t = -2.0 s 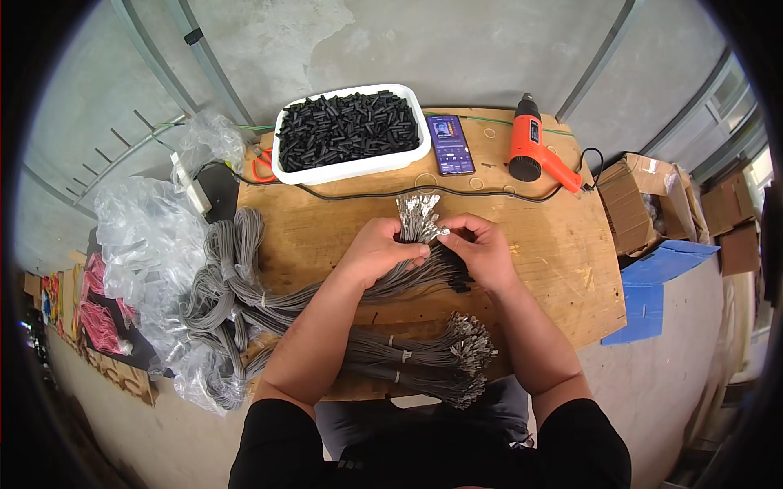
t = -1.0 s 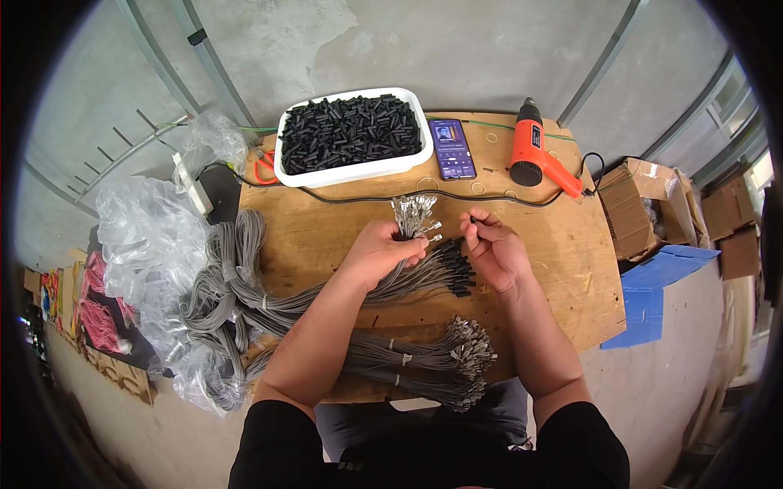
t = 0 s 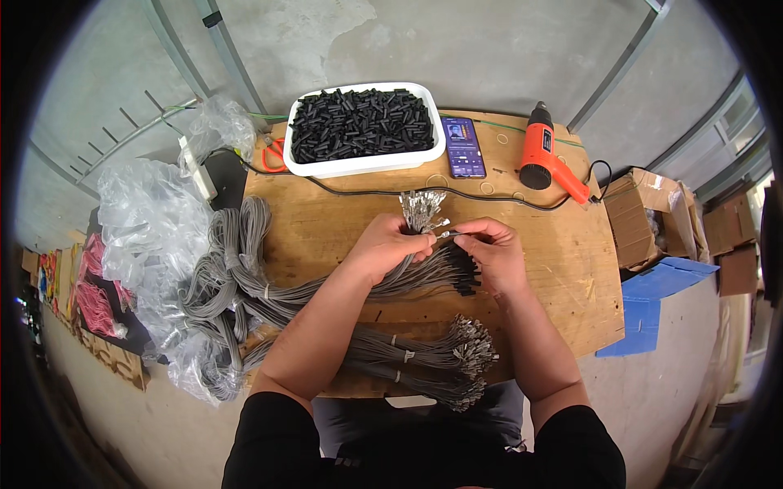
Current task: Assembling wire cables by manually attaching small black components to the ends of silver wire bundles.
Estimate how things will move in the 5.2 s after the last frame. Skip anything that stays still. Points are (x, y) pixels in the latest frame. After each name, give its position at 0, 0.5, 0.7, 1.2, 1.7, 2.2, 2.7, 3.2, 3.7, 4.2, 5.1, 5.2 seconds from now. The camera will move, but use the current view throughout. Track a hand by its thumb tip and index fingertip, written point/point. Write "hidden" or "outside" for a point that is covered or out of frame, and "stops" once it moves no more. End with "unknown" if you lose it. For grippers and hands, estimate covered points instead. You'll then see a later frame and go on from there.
right hand: (458, 239)/(457, 229) (460, 236)/(457, 227) (458, 236)/(458, 228) (474, 223)/(462, 227) (465, 229)/(458, 233) (462, 232)/(455, 236) (483, 217)/(475, 213) (475, 176)/(476, 155) (472, 177)/(473, 158) (490, 177)/(487, 161) (443, 229)/(444, 224) (444, 227)/(444, 218)

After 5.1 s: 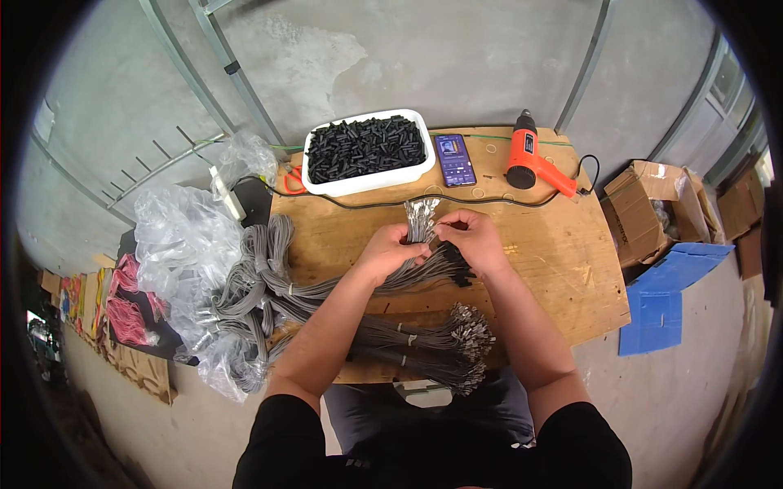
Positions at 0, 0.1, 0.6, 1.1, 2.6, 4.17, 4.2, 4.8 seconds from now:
left hand: (427, 249)/(428, 243) (425, 248)/(426, 242) (423, 247)/(424, 244) (433, 262)/(429, 258) (420, 237)/(418, 233) stops

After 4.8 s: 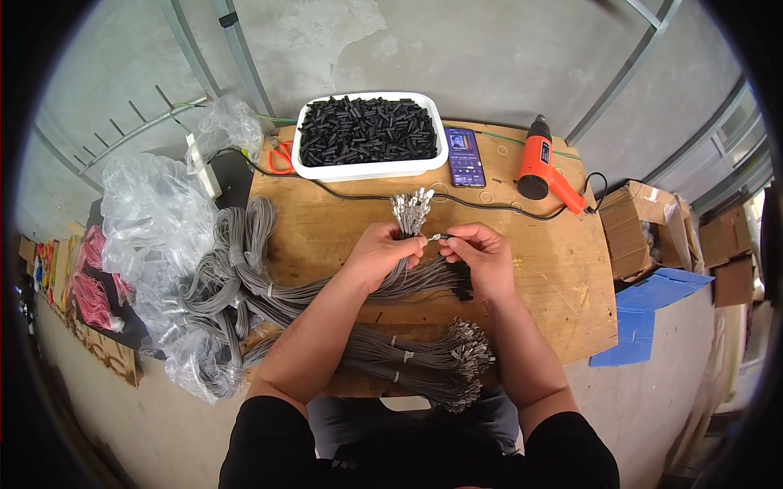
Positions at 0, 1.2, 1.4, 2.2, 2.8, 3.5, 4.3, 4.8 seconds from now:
gray wire bundle with silver terminals: (410, 224) (413, 226) (415, 227) (417, 229) (418, 230) (414, 232) (422, 231) (429, 236)
right hand: (453, 240)/(451, 231) (467, 230)/(457, 230) (466, 231)/(455, 233) (459, 235)/(450, 240) (461, 234)/(459, 229) (447, 245)/(449, 246) (454, 242)/(454, 242) (403, 155)/(396, 128)

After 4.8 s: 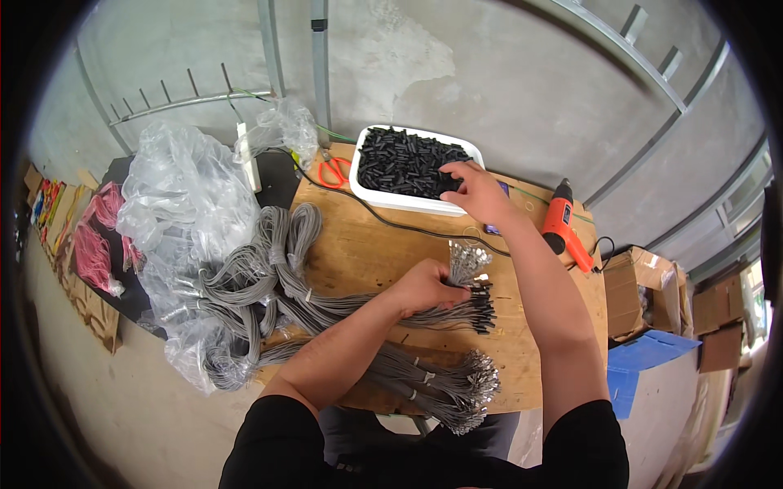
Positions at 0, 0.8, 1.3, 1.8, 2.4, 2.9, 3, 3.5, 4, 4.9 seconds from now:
gray wire bundle with silver terminals: (462, 273) (466, 275) (466, 274) (464, 273) (463, 271) (455, 263) (452, 263) (446, 259) (447, 259) (451, 267)
handful of black sleeves: hidden (443, 164) (453, 157) (463, 165) (465, 170) (524, 211) (530, 240) (525, 291) (498, 295) (487, 305)
right hand: (449, 196)/(447, 171) (436, 170)/(434, 162) (444, 147)/(444, 152) (452, 151)/(450, 147) (463, 149)/(460, 151) (524, 183)/(519, 178) (533, 215)/(529, 211) (526, 270)/(520, 269) (496, 274)/(484, 272) (479, 284)/(474, 282)

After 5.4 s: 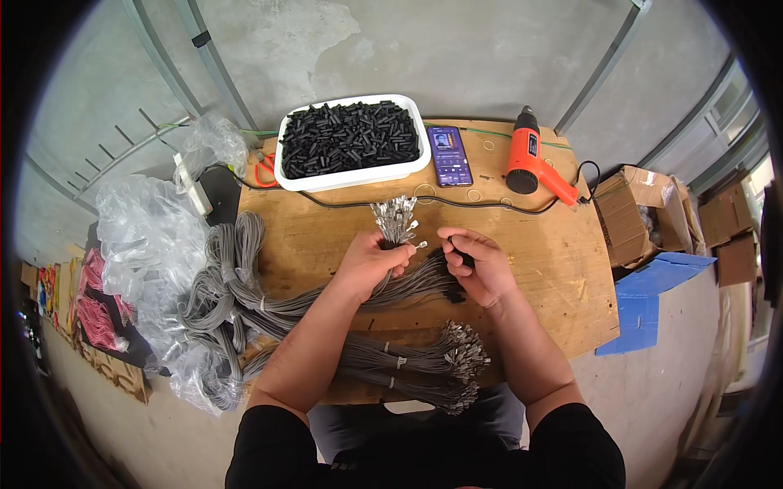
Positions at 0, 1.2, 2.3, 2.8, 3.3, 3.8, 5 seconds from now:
gray wire bundle with silver terminals: (394, 231) (399, 234) (403, 237) (403, 236) (403, 239) (403, 240) (412, 243)
small black sleeve: (449, 241) (435, 247) (438, 249) (438, 250) (436, 252) (431, 255) hidden
left hand: (411, 249)/(408, 248) (416, 255)/(414, 252) (419, 259)/(415, 258) (418, 260)/(416, 257) (420, 260)/(418, 259) (420, 260)/(418, 258) (425, 266)/(422, 262)
right hand: (457, 235)/(444, 233) (442, 252)/(443, 243) (445, 249)/(445, 243) (445, 247)/(446, 243) (448, 242)/(441, 245) (446, 246)/(441, 248) (440, 250)/(438, 244)

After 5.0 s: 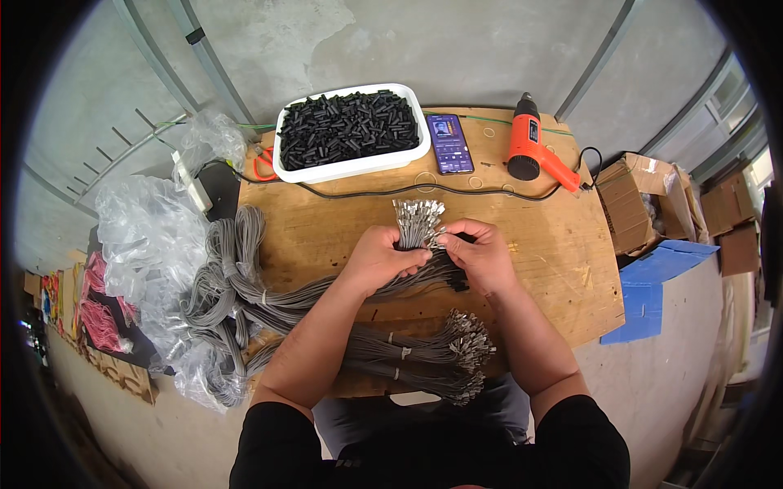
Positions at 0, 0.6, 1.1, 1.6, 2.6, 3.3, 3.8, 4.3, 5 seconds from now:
gray wire bundle with silver terminals: (414, 232) (407, 227) (404, 227) (398, 221) (400, 223) (406, 224) stops
handful of black sleeves: (466, 240) (464, 243) (466, 250) (466, 248) (467, 239) (467, 239) (468, 253) (465, 256) (474, 248)
small black sleeve: hidden hidden hidden (450, 232) (438, 234) (438, 239) (440, 237) (437, 242) hidden
left hand: (427, 255)/(424, 252) (422, 248)/(421, 245) (422, 246)/(419, 248) (416, 240)/(415, 239) (418, 242)/(417, 240) (422, 245)/(417, 249) stops
right hand: (443, 238)/(440, 232) (441, 238)/(438, 241) (453, 229)/(444, 228) (460, 226)/(448, 220) (444, 238)/(441, 230) (444, 236)/(441, 230) (451, 229)/(448, 228) (450, 229)/(444, 232) (460, 224)/(453, 222)

